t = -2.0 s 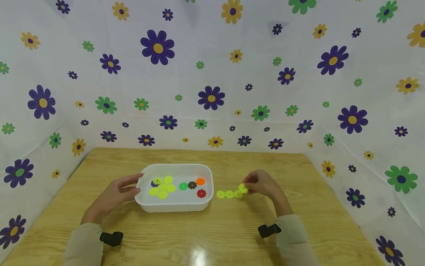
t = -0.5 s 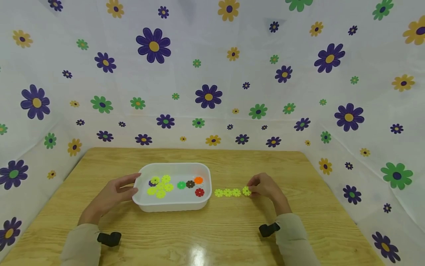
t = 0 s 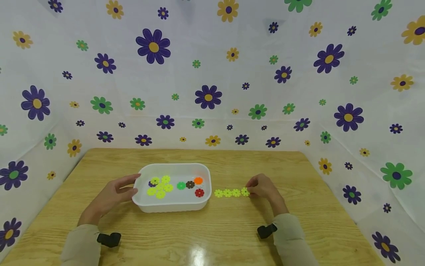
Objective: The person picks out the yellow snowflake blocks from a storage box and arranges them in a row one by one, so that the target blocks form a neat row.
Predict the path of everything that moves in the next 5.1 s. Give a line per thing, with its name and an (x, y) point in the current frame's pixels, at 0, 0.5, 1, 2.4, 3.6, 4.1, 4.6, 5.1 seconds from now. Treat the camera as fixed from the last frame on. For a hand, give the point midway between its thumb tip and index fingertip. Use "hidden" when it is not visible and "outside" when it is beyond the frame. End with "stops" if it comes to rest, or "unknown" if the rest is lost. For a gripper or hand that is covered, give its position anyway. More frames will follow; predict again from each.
right hand: (248, 187) (247, 188) (247, 188) (195, 178) (170, 185) stops

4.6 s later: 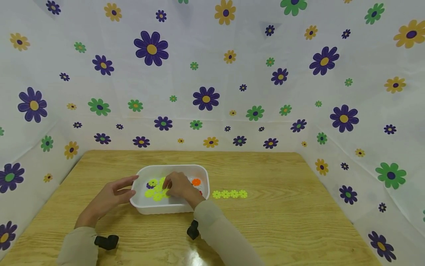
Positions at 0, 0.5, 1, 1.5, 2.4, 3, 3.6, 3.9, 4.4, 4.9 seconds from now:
yellow snowflake block: (166, 191) (169, 191) (174, 189) (181, 186) (200, 185) (216, 184) (231, 185) (238, 186) (242, 187) (247, 189)
right hand: (168, 190) (169, 187) (175, 185) (182, 182) (202, 180) (217, 180) (232, 181) (238, 181) (243, 183) (248, 184)

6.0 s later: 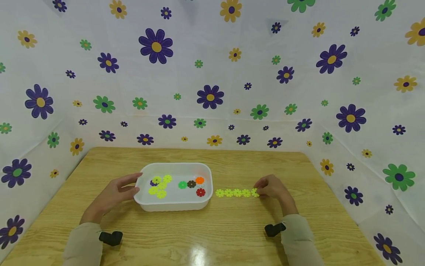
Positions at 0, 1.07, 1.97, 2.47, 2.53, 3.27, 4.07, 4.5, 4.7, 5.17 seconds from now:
right hand: (256, 188) (256, 188) (236, 178) (216, 175) (214, 175) (195, 179) (180, 186) (174, 189) (172, 190) (166, 191)

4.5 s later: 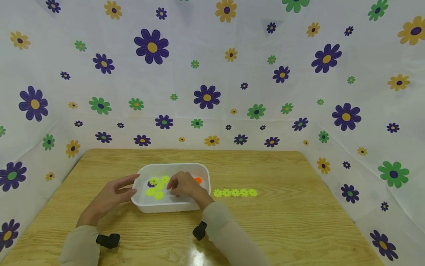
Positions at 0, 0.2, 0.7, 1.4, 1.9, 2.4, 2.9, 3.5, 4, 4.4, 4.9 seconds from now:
yellow snowflake block: (159, 196) (159, 196) (159, 196) (158, 195) (158, 196) (163, 196) (174, 188) (186, 184) (201, 183) (215, 182) (233, 186)
right hand: (172, 190) (170, 191) (164, 192) (161, 194) (162, 194) (166, 190) (176, 183) (188, 179) (204, 178) (217, 178) (234, 181)

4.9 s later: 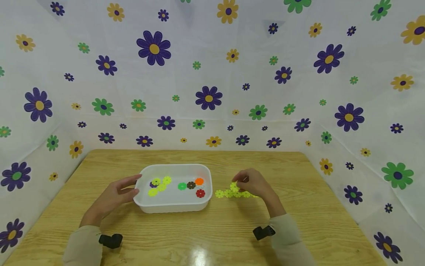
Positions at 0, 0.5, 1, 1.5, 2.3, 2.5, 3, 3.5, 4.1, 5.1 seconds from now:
yellow snowflake block: (234, 187) (248, 188) (257, 189) (263, 191) stops
right hand: (236, 182) (249, 184) (258, 184) (264, 187) (265, 189) (264, 189) (264, 188) (264, 188) (263, 186) (230, 175)

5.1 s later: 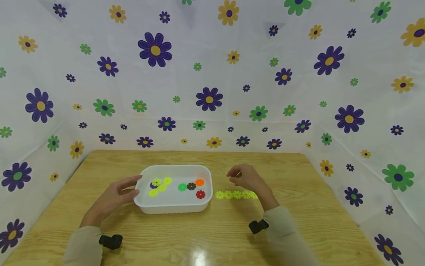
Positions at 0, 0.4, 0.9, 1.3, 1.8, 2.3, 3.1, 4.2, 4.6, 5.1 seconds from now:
yellow snowflake block: (153, 193) (153, 193) (153, 193) (153, 193) (153, 193) (153, 193) (152, 194) (163, 193) (174, 190) (192, 188)
right hand: (230, 176) (214, 176) (200, 179) (188, 181) (176, 184) (167, 186) (154, 194) (163, 188) (174, 185) (192, 183)

